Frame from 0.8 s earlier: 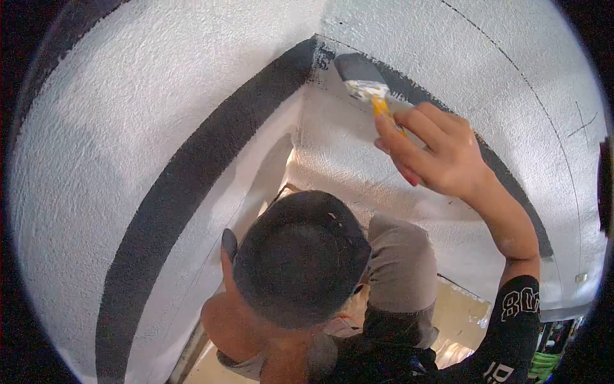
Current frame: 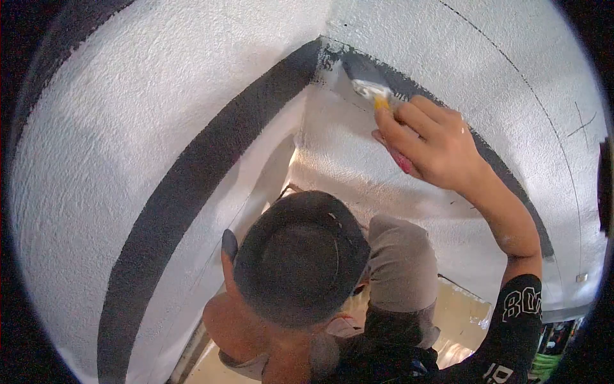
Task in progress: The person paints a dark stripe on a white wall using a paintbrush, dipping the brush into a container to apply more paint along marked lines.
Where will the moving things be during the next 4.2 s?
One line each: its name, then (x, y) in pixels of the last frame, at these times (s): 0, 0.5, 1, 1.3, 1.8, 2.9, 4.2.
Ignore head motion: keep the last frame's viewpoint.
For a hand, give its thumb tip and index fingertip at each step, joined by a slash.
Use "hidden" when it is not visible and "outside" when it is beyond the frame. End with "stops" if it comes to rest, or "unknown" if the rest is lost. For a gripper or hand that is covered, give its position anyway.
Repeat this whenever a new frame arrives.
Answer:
paintbrush with yellow and red handle: (380, 102) (370, 98) (373, 94) (367, 105) (368, 100) (360, 100) (360, 101)
left hand: (336, 273)/(297, 237) (350, 278)/(301, 222) (349, 274)/(294, 227) (361, 279)/(270, 216) (348, 271)/(290, 218) (347, 274)/(280, 225) (322, 259)/(269, 236)
right hand: (393, 139)/(385, 119) (383, 132)/(370, 113) (388, 129)/(378, 108) (383, 147)/(372, 126) (379, 140)/(367, 119) (388, 137)/(363, 114) (385, 136)/(364, 116)

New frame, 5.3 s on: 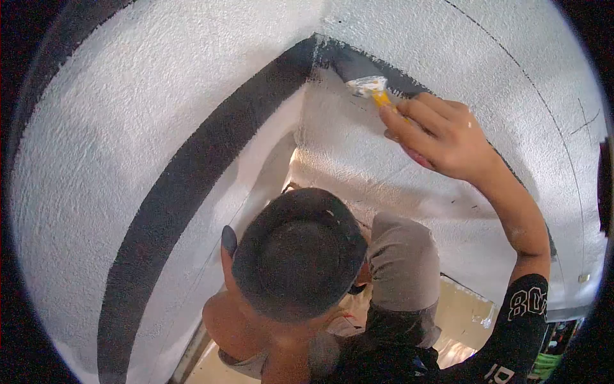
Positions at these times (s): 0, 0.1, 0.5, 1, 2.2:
paintbrush with yellow and red handle: (381, 98) (392, 105) (382, 99) (392, 105) (396, 105)
left hand: (339, 275)/(273, 232) (344, 277)/(283, 222) (350, 273)/(291, 219) (355, 278)/(259, 231) (340, 262)/(274, 219)
right hand: (402, 138)/(388, 113) (410, 144)/(396, 118) (402, 139)/(387, 116) (414, 146)/(401, 124) (417, 142)/(404, 121)

